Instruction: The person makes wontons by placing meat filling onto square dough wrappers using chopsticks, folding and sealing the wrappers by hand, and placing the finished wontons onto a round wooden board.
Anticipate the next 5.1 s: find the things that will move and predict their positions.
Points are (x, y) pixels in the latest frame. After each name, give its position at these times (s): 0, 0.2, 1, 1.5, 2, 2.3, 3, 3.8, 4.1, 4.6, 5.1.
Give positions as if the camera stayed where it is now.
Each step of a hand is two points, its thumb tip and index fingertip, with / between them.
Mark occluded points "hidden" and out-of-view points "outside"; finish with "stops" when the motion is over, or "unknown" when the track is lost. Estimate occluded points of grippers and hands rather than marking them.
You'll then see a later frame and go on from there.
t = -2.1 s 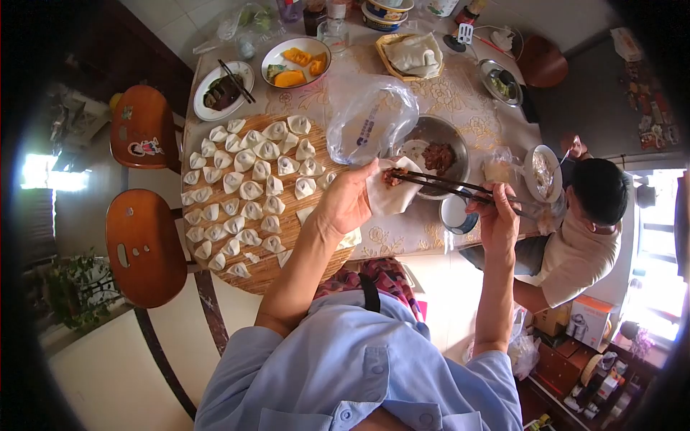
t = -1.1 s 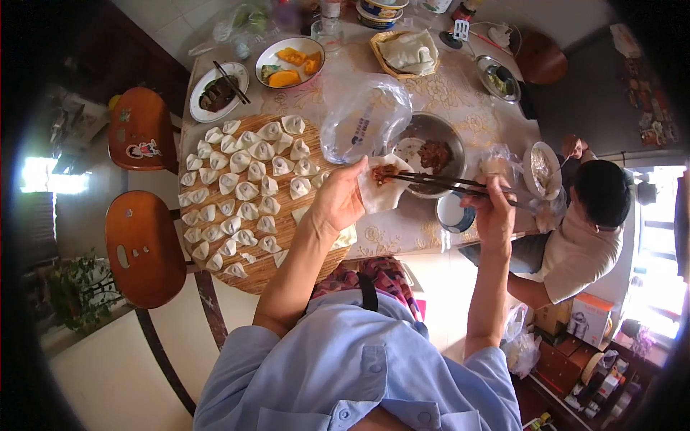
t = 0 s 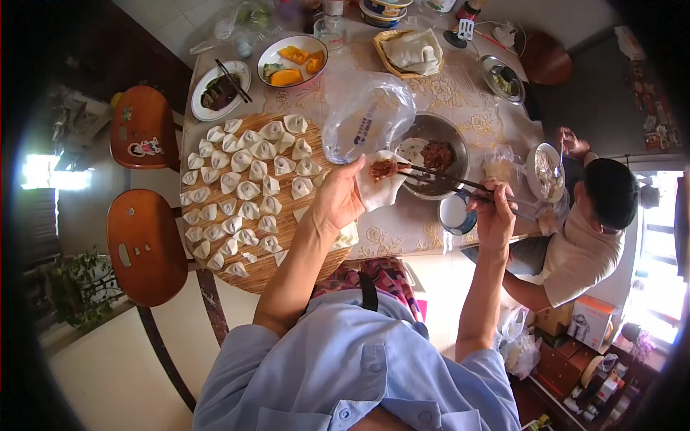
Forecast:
pair of dark chopsticks: (461, 186) (462, 188) (470, 189) (439, 182) (430, 175) stops
square wonton wrapper: (381, 180) (381, 181) (383, 179) (380, 182) (387, 193) (395, 204) (409, 260) (415, 207) (402, 218) (399, 238) (408, 221)
left hand: (365, 156)/(389, 156) (365, 156)/(388, 157) (364, 153)/(390, 155) (361, 158)/(382, 160) (372, 173)/(390, 167) (371, 195)/(389, 186) (351, 241)/(373, 262) (354, 219)/(355, 194) (324, 203)/(351, 175) (372, 221)/(384, 207) (400, 225)/(406, 211)
right hand: (504, 187)/(490, 187) (500, 184)/(487, 186) (511, 191)/(498, 189) (443, 184)/(437, 176) (418, 183)/(407, 190) (427, 196)/(416, 195) (458, 264)/(460, 268) (473, 234)/(477, 239) (469, 238)/(470, 223) (444, 230)/(437, 212) (413, 221)/(428, 196)

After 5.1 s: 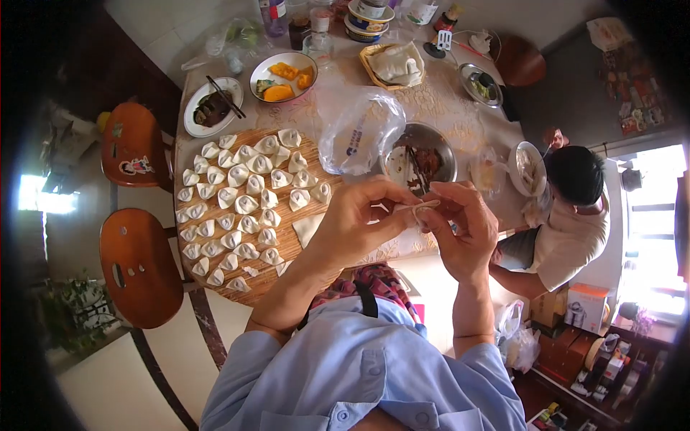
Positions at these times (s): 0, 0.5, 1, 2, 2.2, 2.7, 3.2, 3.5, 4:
square wonton wrapper: (418, 212) (419, 211) (401, 199) (418, 225) (416, 225) (391, 228) (352, 227) (343, 228) (327, 239)
left hand: (412, 216)/(415, 203) (420, 215)/(433, 203) (403, 195)/(406, 192) (428, 220)/(430, 215) (419, 219)/(420, 216) (390, 223)/(393, 223) (327, 220)/(331, 227) (311, 225)/(315, 233) (284, 251)/(294, 248)
right hand: (422, 212)/(434, 189) (435, 212)/(444, 188) (469, 224)/(469, 204) (436, 221)/(442, 204) (434, 221)/(439, 215) (391, 226)/(402, 201) (347, 238)/(342, 224) (321, 249)/(326, 231) (301, 258)/(305, 245)

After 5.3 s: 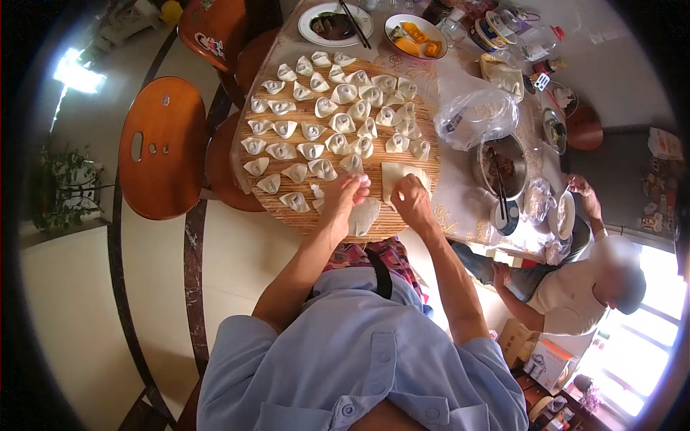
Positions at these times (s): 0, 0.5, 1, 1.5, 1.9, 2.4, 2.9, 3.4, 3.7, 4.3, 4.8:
pair of dark chopsticks: (500, 187) (500, 187) (502, 185) (537, 180) (529, 197) (534, 202) (518, 199) (513, 199) (523, 202) (542, 218) (550, 212)
square wonton wrapper: (403, 179) (411, 183) (422, 165) (453, 185) (453, 182) (446, 184) (447, 185) (460, 175) (472, 170) (493, 176) (492, 170)
dollop of meat filling: hidden hidden hidden hidden hidden hidden (497, 176) (489, 172) (504, 166) (528, 163) (519, 159)
left hand: (360, 178)/(364, 179) (412, 165)/(418, 171) (433, 159)/(434, 151) (470, 167)/(471, 167) (471, 164)/(470, 165) (465, 168)/(464, 168) (468, 170)/(465, 170) (480, 163)/(480, 160) (492, 161)/(493, 158) (505, 153)/(514, 158) (503, 142)/(515, 153)
right hand: (396, 188)/(400, 186) (430, 188)/(432, 183) (514, 204)/(514, 206) (542, 165)/(537, 167) (532, 185)/(532, 182) (542, 192)/(539, 192) (530, 190)/(524, 191) (535, 196)/(527, 196) (546, 204)/(538, 201) (559, 223)/(556, 220) (580, 222)/(570, 220)

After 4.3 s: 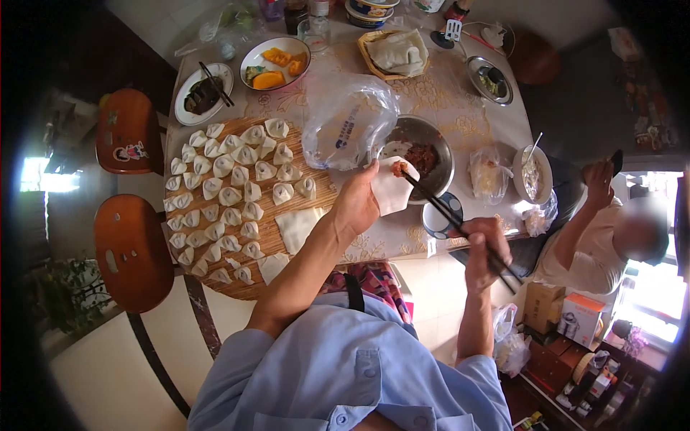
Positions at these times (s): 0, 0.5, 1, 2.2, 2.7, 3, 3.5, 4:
pair of dark chopsticks: (458, 224) (463, 215) (461, 209) (465, 201) (440, 207) (455, 208) (458, 207) (459, 197)
square wonton wrapper: (392, 185) (375, 186) (369, 185) (371, 193) (374, 195) (374, 199) (377, 209) (372, 197)
dollop of meat filling: (399, 169) (376, 174) (369, 174) (372, 182) (375, 184) (374, 188) (380, 198) (373, 187)
left hand: (377, 162)/(398, 160) (354, 159)/(382, 160) (344, 154)/(377, 157) (350, 166)/(376, 167) (353, 167)/(383, 167) (355, 169)/(384, 171) (358, 175)/(384, 181) (350, 167)/(380, 172)
right hand: (473, 233)/(468, 229) (507, 224)/(491, 223) (507, 211)/(491, 209) (507, 205)/(492, 204) (480, 208)/(464, 207) (502, 206)/(485, 206) (497, 195)/(482, 195) (498, 190)/(485, 190)

